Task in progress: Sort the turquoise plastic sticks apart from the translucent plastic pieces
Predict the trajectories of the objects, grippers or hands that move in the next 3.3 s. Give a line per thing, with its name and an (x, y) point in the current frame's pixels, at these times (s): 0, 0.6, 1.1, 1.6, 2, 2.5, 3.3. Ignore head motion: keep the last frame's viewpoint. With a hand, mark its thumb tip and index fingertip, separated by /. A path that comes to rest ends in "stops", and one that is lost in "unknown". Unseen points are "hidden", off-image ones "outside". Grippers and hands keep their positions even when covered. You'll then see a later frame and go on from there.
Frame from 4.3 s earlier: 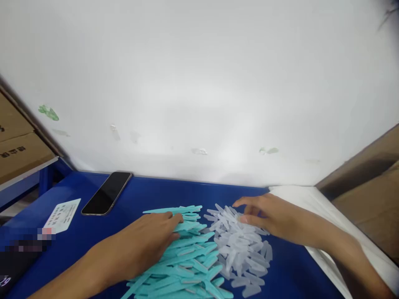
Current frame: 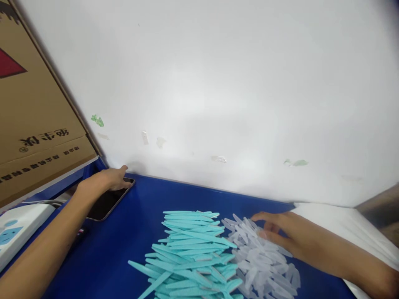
right hand: (261, 230)/(252, 223) (282, 227)/(267, 216) (256, 243)/(242, 219) (249, 258)/(234, 233) (248, 262)/(233, 231) (253, 255)/(241, 225) (278, 230)/(263, 213)

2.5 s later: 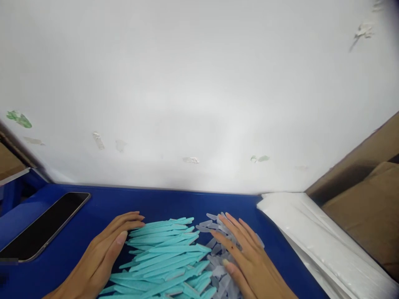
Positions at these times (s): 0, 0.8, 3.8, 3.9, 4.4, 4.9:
left hand: (126, 234)/(141, 226) (127, 224)/(134, 204) outside outside (166, 283)/(177, 258) outside/(177, 276)
right hand: (227, 259)/(214, 229) (248, 226)/(235, 211) outside outside (223, 275)/(218, 254) (215, 290)/(210, 266)

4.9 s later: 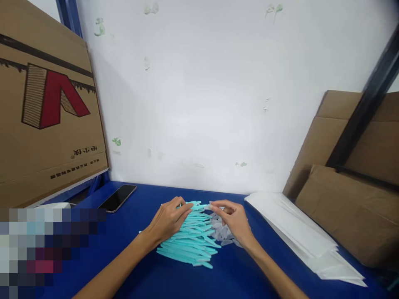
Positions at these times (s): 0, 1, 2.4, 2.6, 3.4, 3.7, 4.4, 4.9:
turquoise plastic stick: (194, 206) (193, 205) (153, 200) (158, 200) stops
translucent plastic cap: (210, 206) hidden (161, 195) stops
left hand: (188, 210)/(193, 206) (190, 216)/(198, 212) (159, 196)/(159, 199) (172, 200)/(175, 201) (179, 207)/(178, 212) (178, 203)/(178, 206) (177, 200)/(178, 203) (175, 198)/(177, 202)

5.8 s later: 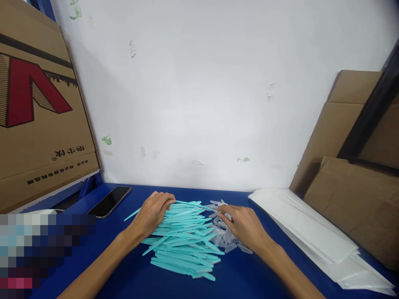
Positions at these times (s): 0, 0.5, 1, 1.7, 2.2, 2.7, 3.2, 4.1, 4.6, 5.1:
turquoise plastic stick: (186, 203) (187, 204) (187, 206) (154, 184) (146, 206) (142, 210) stops
turquoise plastic stick: hidden hidden hidden hidden hidden hidden (177, 204) (186, 202) (190, 208) (193, 217)
translucent plastic cap: (214, 210) (212, 212) (209, 213) (175, 173) (163, 199) hidden hidden hidden hidden (164, 199)
translucent plastic cap: hidden hidden hidden hidden hidden hidden (224, 224) (212, 206) (211, 210) (209, 218)
left hand: (172, 200)/(175, 203) (173, 201)/(175, 205) (174, 202)/(176, 207) (151, 188)/(153, 186) (140, 198)/(137, 203) (172, 208)/(176, 208) (170, 203)/(171, 207) (174, 203)/(183, 201) (175, 207)/(187, 206) (177, 216)/(195, 214)
right hand: (219, 213)/(217, 213) (218, 215)/(215, 215) (216, 216)/(209, 215) (221, 211)/(212, 201) (226, 208)/(217, 204) (224, 218)/(221, 218) (225, 224)/(224, 226) (219, 209)/(213, 204) (217, 211)/(212, 210) (212, 218)/(208, 217)

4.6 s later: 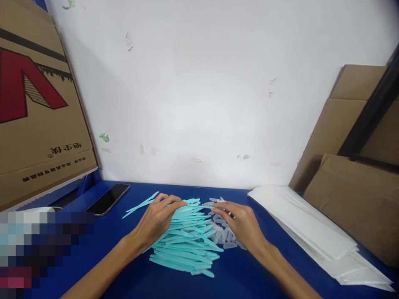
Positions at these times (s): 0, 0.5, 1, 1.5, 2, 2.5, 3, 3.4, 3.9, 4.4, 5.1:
turquoise plastic stick: (190, 205) (191, 213) (171, 191) (153, 200) (135, 223) stops
turquoise plastic stick: hidden hidden hidden hidden hidden hidden hidden (176, 201) (175, 199) (185, 201) (189, 201)
translucent plastic cap: (210, 208) (208, 215) (190, 188) (163, 193) stops
translucent plastic cap: hidden hidden hidden hidden hidden hidden (221, 200) (221, 200) (216, 206) (213, 203) (217, 199)
left hand: (174, 205)/(186, 204) (176, 213)/(195, 212) (163, 195)/(171, 193) (151, 198)/(152, 200) (167, 203)/(169, 205) (166, 202)/(165, 206) (166, 202)/(166, 207) (164, 203)/(166, 208) (162, 196)/(166, 199) (174, 197)/(178, 201) (177, 200)/(182, 202)
right hand: (216, 209)/(211, 208) (211, 216)/(207, 214) (213, 211)/(209, 200) (222, 207)/(215, 201) (223, 214)/(224, 217) (222, 210)/(222, 214) (221, 210)/(221, 215) (221, 209)/(220, 213) (218, 210)/(216, 213) (217, 206)/(214, 207) (217, 203)/(217, 202)

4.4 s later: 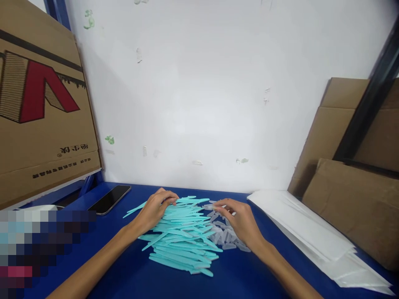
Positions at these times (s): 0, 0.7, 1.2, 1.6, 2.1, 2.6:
turquoise plastic stick: (185, 201) (189, 201) (192, 205) (191, 209) (187, 205) (149, 207)
translucent plastic cap: (213, 204) (216, 201) (213, 204) (210, 211) (207, 207) (161, 195)
left hand: (175, 196)/(178, 201) (178, 199)/(182, 202) (180, 202)/(185, 205) (181, 204)/(187, 209) (178, 204)/(182, 205) (144, 199)/(142, 192)
right hand: (216, 205)/(213, 207) (216, 202)/(216, 202) (215, 205)/(214, 205) (210, 211)/(211, 214) (210, 212)/(210, 208) (213, 214)/(207, 213)

